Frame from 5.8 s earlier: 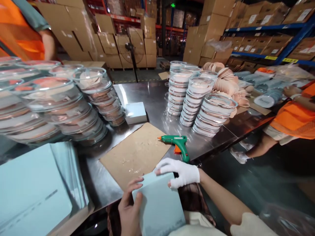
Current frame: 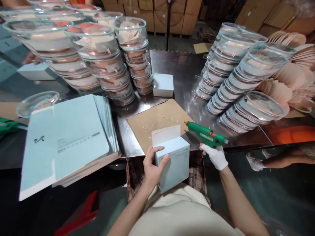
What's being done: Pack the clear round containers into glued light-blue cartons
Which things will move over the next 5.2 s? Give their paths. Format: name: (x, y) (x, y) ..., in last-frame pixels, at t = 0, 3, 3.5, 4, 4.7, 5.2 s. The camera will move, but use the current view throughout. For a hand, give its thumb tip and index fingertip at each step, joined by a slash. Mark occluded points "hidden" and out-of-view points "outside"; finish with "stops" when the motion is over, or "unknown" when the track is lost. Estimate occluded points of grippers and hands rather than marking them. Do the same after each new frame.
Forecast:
light-blue carton: (172, 161) hidden (185, 86) (185, 86) (186, 82) (186, 82)
stack of clear round containers: (136, 56) (136, 56) (136, 56) (136, 56) (136, 56) (127, 56)
stack of clear round containers: (106, 66) (106, 66) (106, 66) (106, 66) (113, 68) (102, 64)
left hand: (167, 153)/(164, 150) (157, 129)/(154, 120) unknown

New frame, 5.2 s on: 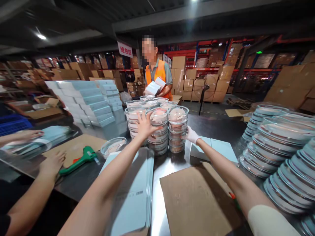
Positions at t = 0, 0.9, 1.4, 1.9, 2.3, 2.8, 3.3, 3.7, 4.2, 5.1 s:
light-blue carton: (224, 151) (221, 153) (207, 150) (208, 150) (208, 150) (208, 150) (207, 149) (207, 148) (209, 155) (209, 155)
light-blue carton: (200, 149) (201, 148) (187, 146) (188, 146) (188, 146) (189, 146) stops
light-blue carton: (125, 190) (125, 190) (125, 190) (125, 190) (125, 190) (125, 190) (125, 190) (118, 192) (109, 193) outside
stack of clear round containers: (177, 129) (169, 130) stops
stack of clear round containers: (158, 131) (150, 132) stops
left hand: (161, 127)/(152, 113) (199, 156)/(201, 149) (188, 158)/(186, 152) (198, 161)/(200, 151) (202, 161)/(203, 151) (201, 165)/(202, 151) (151, 199)/(151, 182) (107, 192)/(105, 181) (93, 185)/(90, 179) outside
right hand: (180, 137)/(183, 128) (232, 157)/(235, 158) (209, 157)/(211, 156) (217, 155)/(219, 154) (243, 162)/(238, 155) (241, 173)/(237, 167) (212, 164)/(210, 156) (209, 161)/(207, 151) (237, 233)/(227, 202) outside

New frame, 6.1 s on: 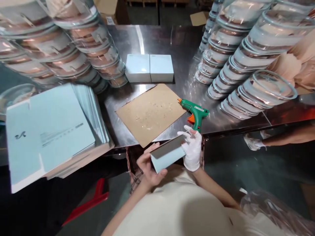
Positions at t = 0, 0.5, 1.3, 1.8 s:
green hot glue gun: (195, 111) (196, 112) (194, 143) (193, 136)
light-blue carton: (168, 155) (161, 149) (171, 150) (169, 149)
left hand: (166, 171)/(152, 153) (154, 154)/(151, 148) (165, 142)/(163, 138) (163, 144)/(160, 140)
right hand: (181, 141)/(186, 131) (195, 122)/(199, 122) (187, 150)/(190, 149) (189, 145)/(194, 144)

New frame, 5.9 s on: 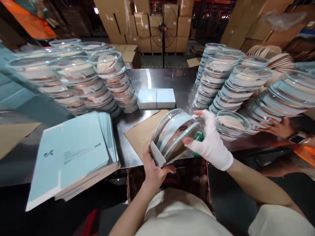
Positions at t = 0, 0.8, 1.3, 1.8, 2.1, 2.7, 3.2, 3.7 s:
green hot glue gun: (199, 139) (199, 139) (199, 139) (199, 139) (199, 139) (195, 130) (188, 161) (196, 149)
light-blue carton: (165, 151) (163, 151) (164, 148) (165, 152) (151, 169) (165, 169) (174, 168) (171, 166)
left hand: (172, 167)/(150, 141) (156, 168)/(151, 153) (162, 163)/(153, 152) (162, 165)/(154, 154) (151, 177)/(142, 167) (159, 158)/(155, 154) (173, 160)/(169, 154) (167, 162)/(161, 157)
right hand: (181, 137)/(187, 110) (177, 143)/(183, 128) (191, 143)/(194, 134) (175, 158)/(170, 147) (199, 142)/(199, 137) (197, 138)/(202, 140) (188, 169)/(188, 167) (194, 159)/(197, 159)

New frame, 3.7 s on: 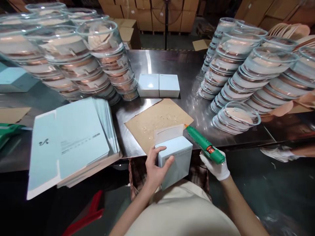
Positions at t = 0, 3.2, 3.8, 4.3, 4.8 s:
green hot glue gun: (204, 144) (196, 127) stops
light-blue carton: (175, 159) (189, 86) stops
light-blue carton: (68, 141) (161, 142) (159, 171) (166, 161) (175, 165)
left hand: (171, 156)/(165, 149) (142, 170)/(145, 159) (148, 173)/(155, 160) (155, 176)/(152, 157) unknown
right hand: (198, 152)/(201, 152) (187, 149)/(190, 136) (179, 171)/(173, 172) (189, 176)/(191, 149) (189, 158)/(189, 147)

